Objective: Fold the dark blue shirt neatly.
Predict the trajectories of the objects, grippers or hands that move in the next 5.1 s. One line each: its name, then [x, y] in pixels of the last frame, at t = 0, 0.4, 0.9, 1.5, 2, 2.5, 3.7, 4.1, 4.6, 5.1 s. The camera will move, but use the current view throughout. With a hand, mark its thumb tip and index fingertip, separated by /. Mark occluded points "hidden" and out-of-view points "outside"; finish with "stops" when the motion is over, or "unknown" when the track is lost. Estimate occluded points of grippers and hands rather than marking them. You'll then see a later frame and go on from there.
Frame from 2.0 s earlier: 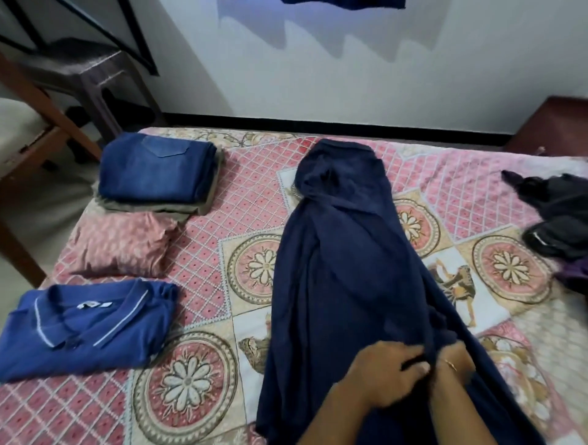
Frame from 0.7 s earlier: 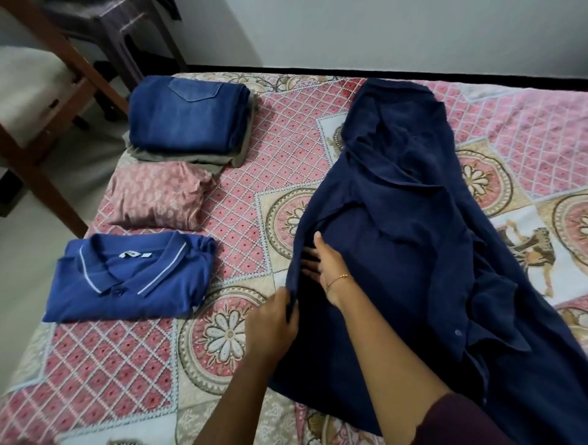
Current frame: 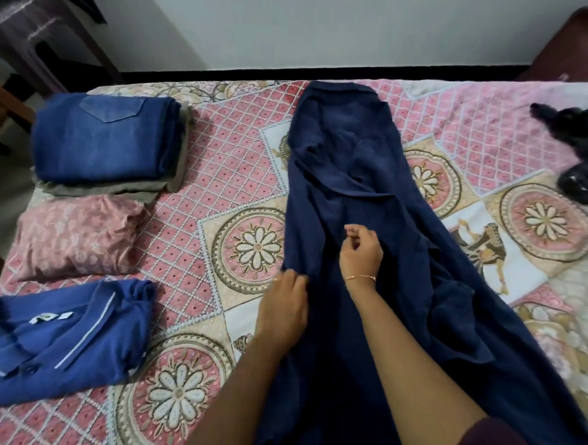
dark blue button-up shirt: [377, 275] [352, 231] [352, 196] [346, 197] [357, 216] [372, 261] [456, 303] [421, 282] [405, 270] [378, 204]
left hand: [305, 288]/[302, 273] [326, 260]/[302, 188] [313, 162]/[297, 163] [311, 137]/[302, 137] [344, 225]/[324, 208] [435, 326]/[401, 317] [430, 247]/[435, 207] [515, 364]/[525, 281] [497, 365]/[514, 306] [363, 136]/[382, 133]
right hand: [351, 239]/[346, 226] [357, 210]/[367, 178] [408, 167]/[403, 174] [377, 150]/[373, 146] [391, 180]/[399, 188] [433, 268]/[434, 259] outside/[587, 277] outside [574, 278]/[514, 296] [397, 215]/[413, 214]

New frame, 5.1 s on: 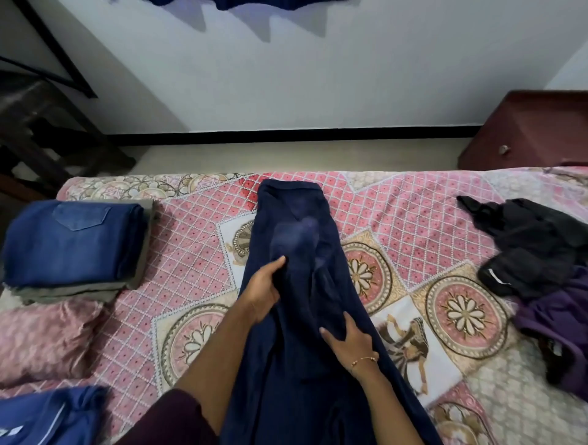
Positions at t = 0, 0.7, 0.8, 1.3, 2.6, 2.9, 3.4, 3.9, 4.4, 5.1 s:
dark blue button-up shirt: [303, 317] [310, 310] [308, 310] [302, 341] [296, 372] [295, 362] [303, 357] [284, 371] [277, 383] [278, 335]
left hand: [287, 261]/[302, 259] [281, 266]/[259, 259] [284, 282]/[265, 274] [248, 343]/[246, 319] [223, 405]/[212, 389] [333, 371]/[336, 365] [342, 350]/[351, 344] [312, 356]/[320, 344] [299, 362]/[321, 332] [291, 329]/[284, 311]
right hand: [322, 324]/[343, 314] [346, 328]/[353, 340] [348, 331]/[353, 337] [318, 365]/[323, 355] outside/[360, 427] outside outside outside outside [312, 363]/[312, 352]

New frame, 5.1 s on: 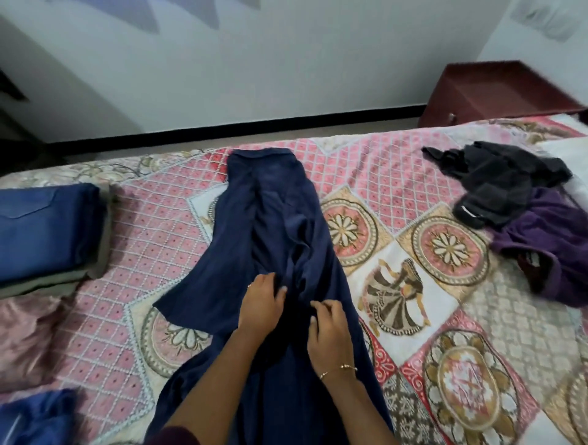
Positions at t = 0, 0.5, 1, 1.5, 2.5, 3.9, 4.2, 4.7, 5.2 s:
dark blue button-up shirt: [271, 294] [269, 273] [263, 270] [263, 260] [274, 246] [267, 288] [269, 298] [261, 322] [247, 336]
left hand: [284, 285]/[274, 271] [228, 251]/[231, 270] [208, 281]/[214, 277] [255, 265]/[211, 276] [222, 247]/[227, 261] [206, 245]/[179, 236] [224, 312]/[192, 308] [142, 349]/[163, 349] [107, 404]/[111, 407]
right hand: [313, 312]/[310, 304] [283, 265]/[287, 256] [270, 278]/[281, 244] [272, 211]/[267, 203] [306, 181]/[304, 176] [255, 267]/[261, 241] [251, 271]/[255, 243] [176, 326]/[180, 327] [104, 381]/[102, 360]

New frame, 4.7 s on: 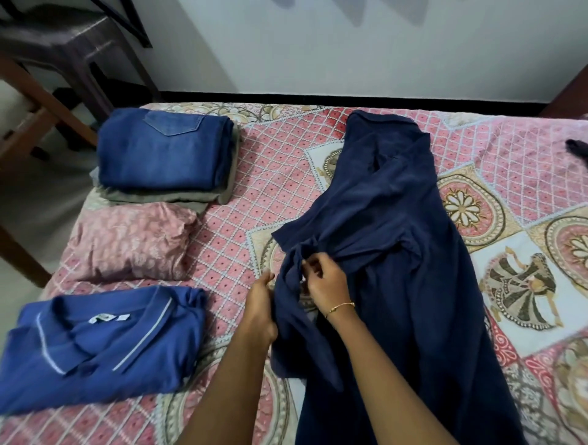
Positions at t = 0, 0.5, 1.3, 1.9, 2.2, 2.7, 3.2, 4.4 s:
dark blue button-up shirt: [390, 275] [385, 282] [383, 272] [383, 269] [385, 261] [414, 234] [385, 235] [402, 227]
left hand: [272, 272]/[292, 276] [250, 307]/[239, 314] [175, 294]/[218, 302] [175, 290]/[177, 285] [182, 283]/[188, 262] [368, 178]/[369, 196] [310, 244]/[291, 261] [412, 193]/[409, 190]
right hand: [302, 260]/[303, 263] [244, 288]/[238, 271] [286, 270]/[286, 264] [279, 297]/[271, 261] [291, 313]/[275, 269] [394, 184]/[347, 200] [395, 213]/[393, 203] [489, 206]/[453, 203]

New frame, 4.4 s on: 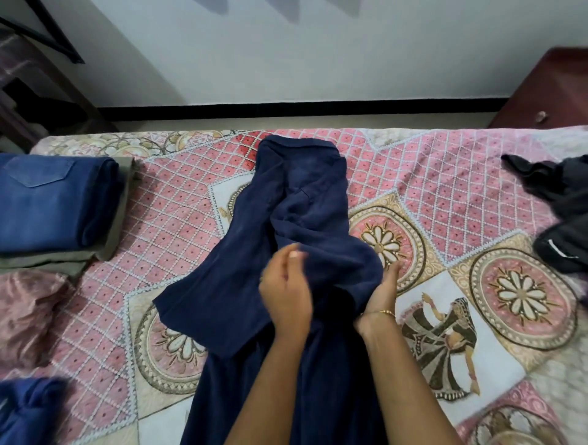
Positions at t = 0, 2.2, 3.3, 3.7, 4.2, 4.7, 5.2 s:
dark blue button-up shirt: [289, 289] [309, 293] [291, 306] [289, 327] [286, 398] [282, 424] [271, 420]
left hand: [293, 251]/[296, 244] [323, 353]/[322, 343] [245, 352]/[248, 343] [232, 373]/[209, 347] outside outside outside
right hand: [392, 255]/[353, 252] [490, 170]/[457, 158] [266, 337]/[279, 312] [278, 350]/[292, 333] outside outside outside

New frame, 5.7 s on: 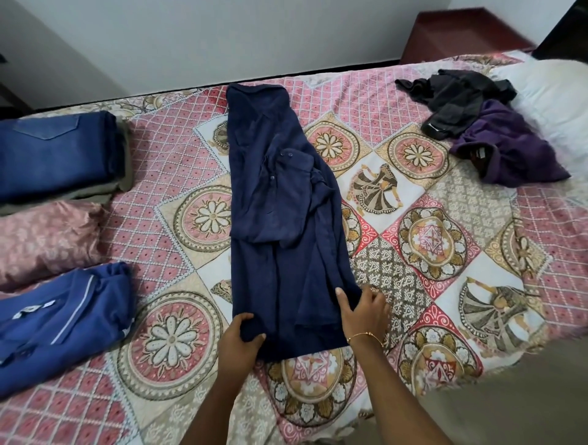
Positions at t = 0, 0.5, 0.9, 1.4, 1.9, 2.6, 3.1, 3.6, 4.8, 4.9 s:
dark blue button-up shirt: [285, 229] [279, 177] [277, 179] [277, 178] [269, 140] [268, 146] [266, 141] [265, 99] [241, 90] [257, 103]
left hand: [260, 332]/[255, 318] [221, 221]/[225, 218] [250, 210]/[214, 204] [281, 260]/[266, 223] [215, 154]/[217, 153] [223, 146]/[216, 144] [264, 190]/[253, 160] [215, 92]/[211, 95] [228, 73]/[223, 71] [256, 96]/[245, 83]
right hand: [340, 293]/[365, 287] [338, 208]/[331, 209] [309, 200]/[320, 202] [297, 250]/[305, 204] [321, 152]/[322, 152] [307, 136]/[312, 134] [301, 185]/[307, 153] [307, 89]/[313, 90] [279, 90]/[277, 83] [289, 103]/[289, 95]

